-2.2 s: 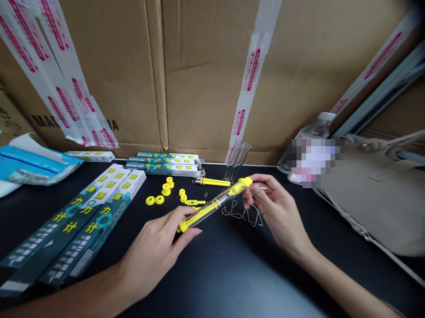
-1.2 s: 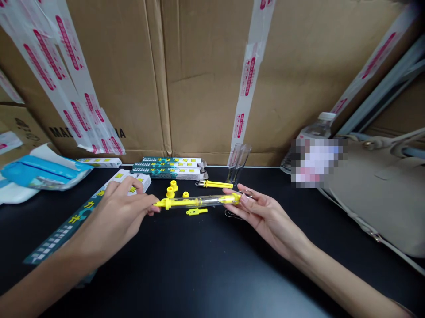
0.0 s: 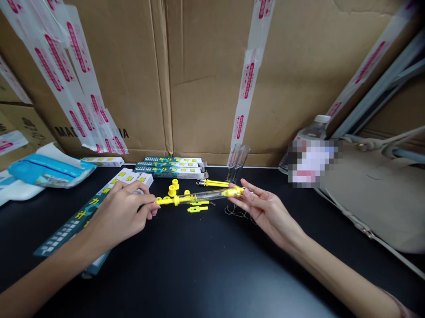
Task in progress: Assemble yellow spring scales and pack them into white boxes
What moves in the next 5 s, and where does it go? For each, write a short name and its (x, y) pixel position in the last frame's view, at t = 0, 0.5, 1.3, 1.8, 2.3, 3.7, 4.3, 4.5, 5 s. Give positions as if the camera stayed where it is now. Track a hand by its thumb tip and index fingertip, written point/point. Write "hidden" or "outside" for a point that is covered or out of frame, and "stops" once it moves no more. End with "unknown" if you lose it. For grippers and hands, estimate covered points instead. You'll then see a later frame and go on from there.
assembled yellow spring scale: (205, 196) (202, 200) (204, 209) (205, 208) (207, 217) (221, 212) (232, 198) (238, 195) (253, 184)
white and teal product box: (169, 171) (169, 171) (169, 171) (169, 171) (169, 171) hidden (158, 115) (170, 137) (188, 213)
left hand: (153, 201)/(152, 216) (165, 206)/(168, 211) (180, 230)/(178, 225) (182, 233)/(178, 230) (191, 244)/(181, 240) unknown
right hand: (242, 189)/(239, 180) (236, 197)/(233, 185) (239, 195)/(233, 182) (234, 198)/(228, 185) (227, 203)/(219, 191) (226, 205)/(220, 194) (238, 193)/(232, 187) (244, 189)/(237, 183) (259, 176)/(254, 170)

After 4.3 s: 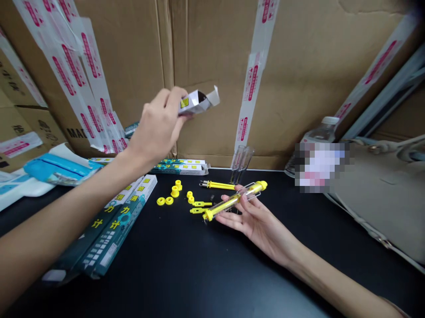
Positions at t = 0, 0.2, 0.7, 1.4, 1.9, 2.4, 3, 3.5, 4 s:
assembled yellow spring scale: (234, 200) (240, 197) (256, 186) (250, 192) (258, 190) (249, 198) (254, 192) (265, 194) (262, 192)
white and teal product box: (163, 117) (173, 137) (190, 213) (201, 233) (195, 230) (194, 227) (196, 239) (190, 232) (194, 241)
left hand: (191, 117)/(189, 103) (190, 144)/(183, 127) (184, 217)/(210, 200) (192, 237)/(214, 215) (189, 232)/(210, 211) (187, 229)/(207, 213) (192, 237)/(211, 217) (204, 235)/(211, 213) (203, 242)/(215, 224)
right hand: (241, 194)/(235, 188) (246, 190)/(240, 185) (263, 177)/(258, 172) (261, 183)/(253, 175) (260, 185)/(256, 178) (256, 188)/(250, 183) (263, 183)/(256, 179) (273, 182)/(266, 181) (275, 179)/(265, 179)

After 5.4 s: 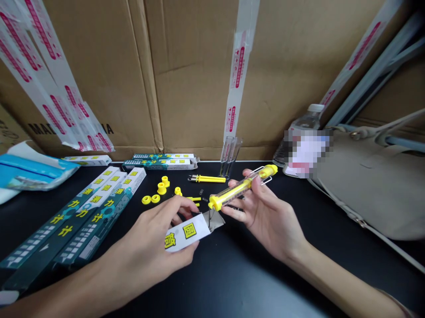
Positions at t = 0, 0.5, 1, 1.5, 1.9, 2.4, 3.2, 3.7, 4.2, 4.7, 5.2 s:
assembled yellow spring scale: (243, 186) (235, 192) (244, 189) (237, 195) (232, 198) (229, 203) (209, 209) (208, 212) (209, 212) (206, 213) (207, 217)
white and teal product box: (177, 237) (176, 236) (176, 236) (176, 236) (178, 240) (179, 241) (175, 232) (174, 232) (173, 229) (174, 230) (176, 232)
left hand: (193, 240)/(198, 217) (192, 239)/(198, 217) (191, 237)/(196, 216) (190, 237)/(196, 217) (190, 241)/(199, 223) (189, 242)/(198, 226) (188, 233)/(193, 216) (189, 234)/(194, 216) (188, 232)/(192, 213) (188, 233)/(193, 216) (190, 235)/(194, 209)
right hand: (252, 176)/(247, 175) (244, 182)/(239, 180) (247, 181)/(243, 180) (239, 188)/(234, 186) (231, 196)/(224, 181) (229, 203)/(235, 184) (222, 196)/(210, 198) (214, 207)/(206, 206) (217, 208)/(208, 203) (208, 216)/(210, 207) (206, 220)/(210, 210)

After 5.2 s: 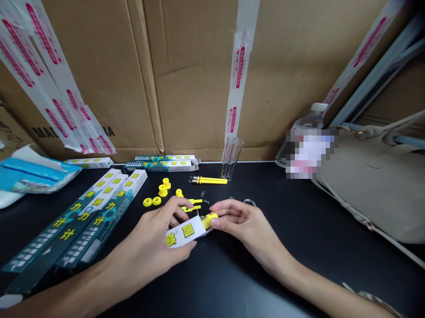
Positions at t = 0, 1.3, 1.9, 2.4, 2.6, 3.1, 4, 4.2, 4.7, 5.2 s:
white and teal product box: (177, 236) (174, 234) (175, 238) (176, 237) (175, 235) (176, 236) (177, 243) (164, 251) (179, 198) (174, 219)
left hand: (191, 239)/(195, 212) (189, 234)/(203, 215) (191, 240)/(207, 224) (191, 239)/(205, 219) (190, 238)/(205, 218) (188, 238)/(203, 215) (196, 254)/(203, 218) (192, 241)/(197, 205) (131, 161)/(166, 182) (133, 181)/(163, 207)
right hand: (207, 223)/(211, 213) (200, 238)/(193, 222) (199, 237)/(205, 216) (203, 228)/(199, 212) (204, 223)/(198, 212) (204, 219)/(198, 212) (202, 230)/(210, 229) (218, 206)/(221, 211) (234, 185)/(232, 190) (228, 193)/(226, 203)

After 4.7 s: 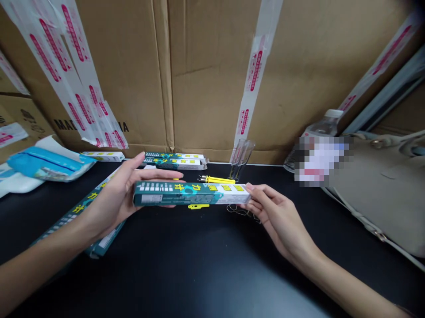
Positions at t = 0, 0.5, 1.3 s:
white and teal product box: (193, 193) (188, 213) (197, 231)
left hand: (151, 155)/(181, 177) (154, 174)/(178, 201) (176, 287)/(191, 215)
right hand: (247, 184)/(243, 189) (240, 192)/(237, 202) (232, 214)/(232, 179)

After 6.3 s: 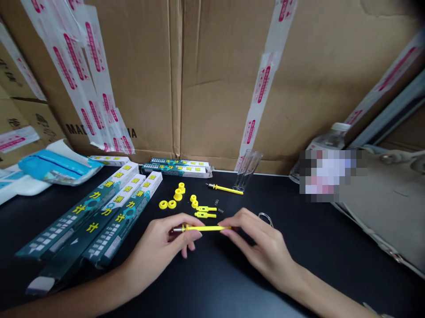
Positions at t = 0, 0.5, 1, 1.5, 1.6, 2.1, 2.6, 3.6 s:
yellow rod with spring: (201, 228) (200, 230) (199, 230) (205, 244) (205, 245) (205, 250) (199, 227) (201, 230)
round yellow end cap: (163, 205) (163, 205) (163, 205) (163, 205) (163, 205) (161, 206) (220, 199) (227, 229)
left hand: (201, 230)/(204, 227) (201, 224)/(202, 231) (201, 229)/(203, 228) (203, 230)/(206, 247) (203, 232)/(207, 251) (207, 240)/(202, 263) (199, 227)/(202, 227) (202, 233)/(203, 234)
right hand: (227, 232)/(221, 229) (226, 237)/(222, 220) (233, 222)/(224, 217) (233, 211)/(226, 202) (221, 207)/(213, 199) (160, 210)/(162, 203) (222, 205)/(217, 195) (225, 235)/(224, 220)

